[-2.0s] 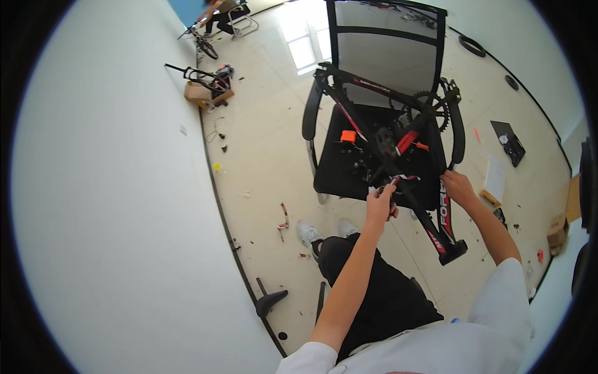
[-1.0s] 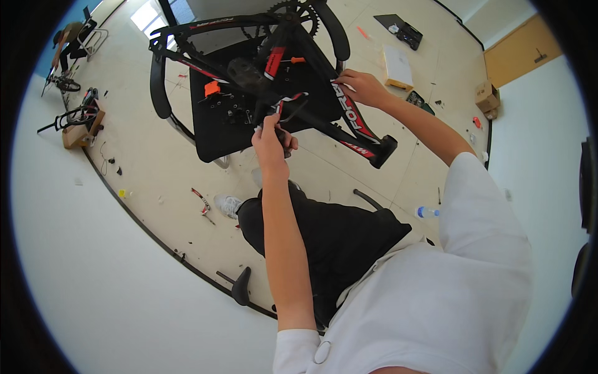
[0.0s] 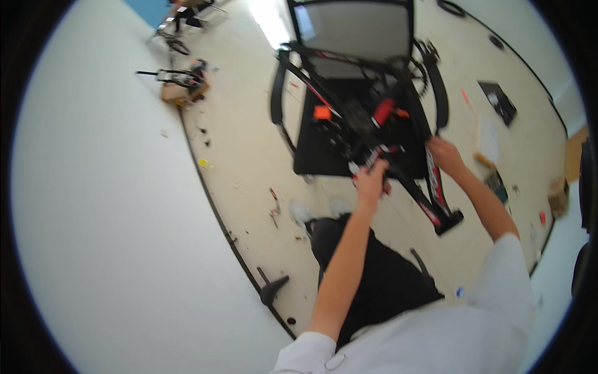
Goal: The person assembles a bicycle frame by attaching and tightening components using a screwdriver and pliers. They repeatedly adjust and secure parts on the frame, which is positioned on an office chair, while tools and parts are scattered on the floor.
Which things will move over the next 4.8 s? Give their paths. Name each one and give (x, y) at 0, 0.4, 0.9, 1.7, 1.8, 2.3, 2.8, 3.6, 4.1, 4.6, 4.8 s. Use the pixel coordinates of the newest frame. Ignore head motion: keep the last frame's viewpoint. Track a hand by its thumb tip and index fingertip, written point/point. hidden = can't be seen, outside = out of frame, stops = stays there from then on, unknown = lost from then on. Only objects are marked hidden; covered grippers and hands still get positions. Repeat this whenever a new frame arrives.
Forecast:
black screwdriver: (383, 171) (381, 169) (395, 167) (386, 168) (387, 167) (395, 167) (390, 172) (394, 165) stops
left hand: (383, 159)/(382, 170) (380, 160)/(377, 174) (395, 155)/(391, 168) (386, 156)/(383, 171) (387, 155)/(384, 170) (396, 154)/(394, 169) (391, 160)/(389, 172) (397, 156)/(390, 170) (389, 157)/(383, 171) stops
right hand: (433, 149)/(428, 143) (432, 149)/(428, 146) (428, 148)/(428, 145) (429, 145)/(428, 142) (430, 146)/(429, 143) (431, 148)/(429, 145) (428, 148)/(427, 144) (433, 154)/(428, 145) (438, 155)/(434, 154) (447, 180)/(443, 178) (446, 186)/(445, 182)

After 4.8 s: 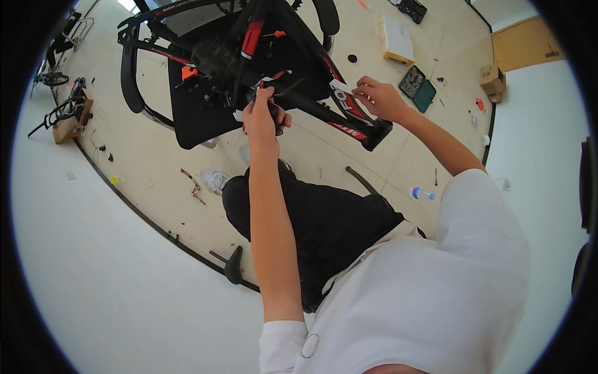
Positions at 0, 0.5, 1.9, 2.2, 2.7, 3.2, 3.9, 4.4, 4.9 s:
black screwdriver: (277, 97) (283, 96) (277, 99) (281, 98) (282, 100) (232, 107) (245, 97) (251, 96) (250, 97)
white-lettered logo sticker: (343, 95) (338, 95) (370, 120) (408, 139) (389, 131) (241, 111) hidden hidden hidden
left hand: (271, 88)/(270, 104) (277, 85)/(277, 102) (271, 90)/(271, 106) (274, 87)/(274, 104) (277, 86)/(278, 101) (216, 109)/(232, 117) (230, 98)/(243, 107) stops
right hand: (359, 96)/(356, 92) (340, 86)/(355, 95) (390, 131)/(406, 132) (433, 146)/(446, 148) (398, 124)/(395, 119) (249, 130)/(247, 125) (290, 117)/(289, 114) (340, 70)/(337, 66) (324, 59)/(321, 55)

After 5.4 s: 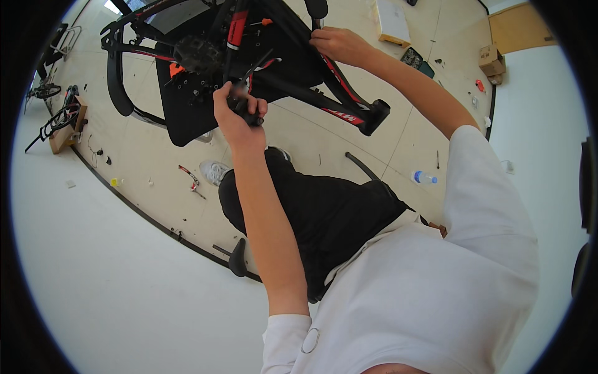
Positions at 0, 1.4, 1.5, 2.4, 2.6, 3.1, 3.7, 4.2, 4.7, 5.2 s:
black screwdriver: (243, 82) (243, 84) (244, 83) (243, 96) (240, 100) (238, 94) (242, 84) (236, 89) (251, 92) (248, 97)
red stripe sticker: (337, 78) (337, 78) (337, 78) (337, 78) (337, 78) (337, 78) (337, 78) (334, 74) (342, 84) (347, 90)
left hand: (225, 84)/(239, 95) (224, 86)/(237, 96) (226, 84)/(239, 94) (231, 87)/(242, 97) (225, 91)/(237, 101) (222, 90)/(237, 101) (227, 83)/(243, 92) (222, 87)/(238, 96) (239, 80)/(251, 92) (236, 83)/(247, 95)
right hand: (320, 47)/(314, 42) (326, 50)/(325, 46) (325, 49)/(325, 44) (325, 47)/(320, 43) (324, 47)/(317, 42) (319, 43)/(318, 40) (323, 44)/(323, 41) (332, 57)/(331, 55) (337, 71)/(338, 60) (336, 67)/(335, 65)

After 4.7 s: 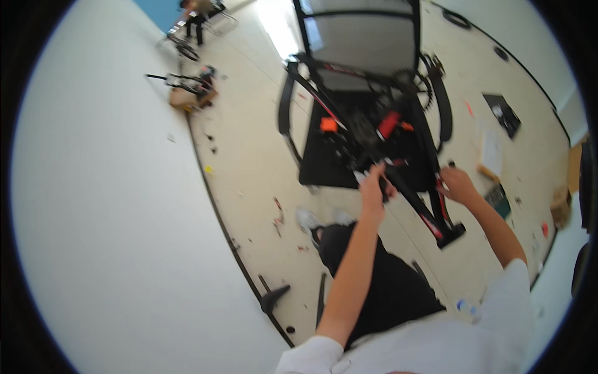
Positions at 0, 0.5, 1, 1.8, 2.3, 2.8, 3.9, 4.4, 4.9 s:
black screwdriver: (383, 178) (380, 180) (382, 169) (384, 170) (376, 170) (356, 167) (377, 166) stops
red stripe sticker: (442, 198) (443, 204) (446, 215) (461, 309) (409, 207) (367, 196) hidden hidden hidden
crumpled wad of red and white stickers: (363, 176) (363, 176) (363, 176) (363, 176) (363, 176) (377, 173) (395, 185) stops
left hand: (380, 165)/(383, 177) (377, 166)/(379, 178) (373, 161)/(377, 175) (375, 163)/(378, 177) (365, 164)/(371, 176) (347, 165)/(357, 175) (367, 164)/(374, 175) unknown
right hand: (440, 188)/(443, 179) (440, 184)/(440, 182) (448, 234)/(449, 232) (459, 316)/(461, 312) (406, 204)/(413, 195) (361, 183)/(361, 178) (449, 229)/(450, 227) (445, 228)/(446, 226) (441, 239)/(444, 237)

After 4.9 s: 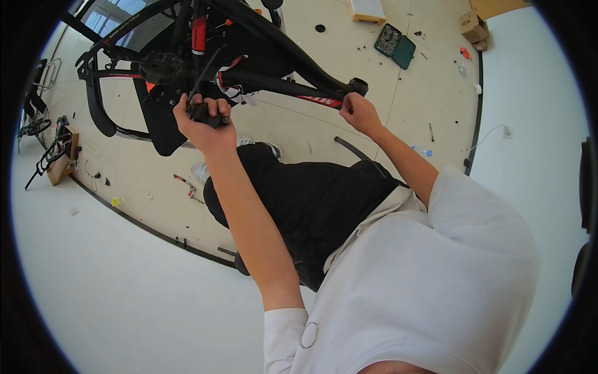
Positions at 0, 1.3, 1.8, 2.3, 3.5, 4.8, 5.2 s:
black screwdriver: (194, 89) (196, 91) (192, 97) (191, 98) (190, 101) (195, 117) (187, 115)
left hand: (184, 97)/(201, 102) (184, 98)/(202, 102) (179, 104)/(196, 109) (175, 106)/(194, 110) (178, 106)/(195, 111) (187, 119)/(202, 126) (175, 119)/(191, 125)
right hand: (344, 106)/(346, 102) (263, 103)/(265, 97) (234, 87)/(231, 83) (241, 79)/(249, 73) (300, 97)/(304, 96) (303, 97)/(311, 95) (307, 90)/(314, 91)

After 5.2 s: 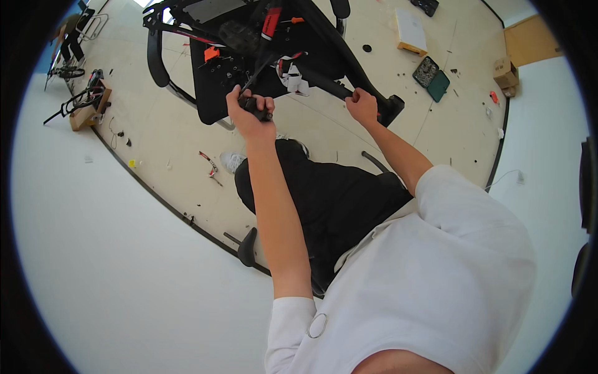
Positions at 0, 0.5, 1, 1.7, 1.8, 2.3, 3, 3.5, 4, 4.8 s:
black screwdriver: (247, 85) (259, 71) (253, 74) (256, 81) (251, 82) (249, 79) (258, 71) (244, 83) (253, 74) (255, 76)
left hand: (234, 86)/(248, 96) (247, 70)/(260, 81) (244, 77)/(256, 85) (246, 78)/(257, 88) (238, 81)/(251, 89) (237, 81)/(251, 90) (247, 71)/(261, 81) (233, 86)/(248, 93) (241, 76)/(255, 85) (244, 77)/(258, 86)

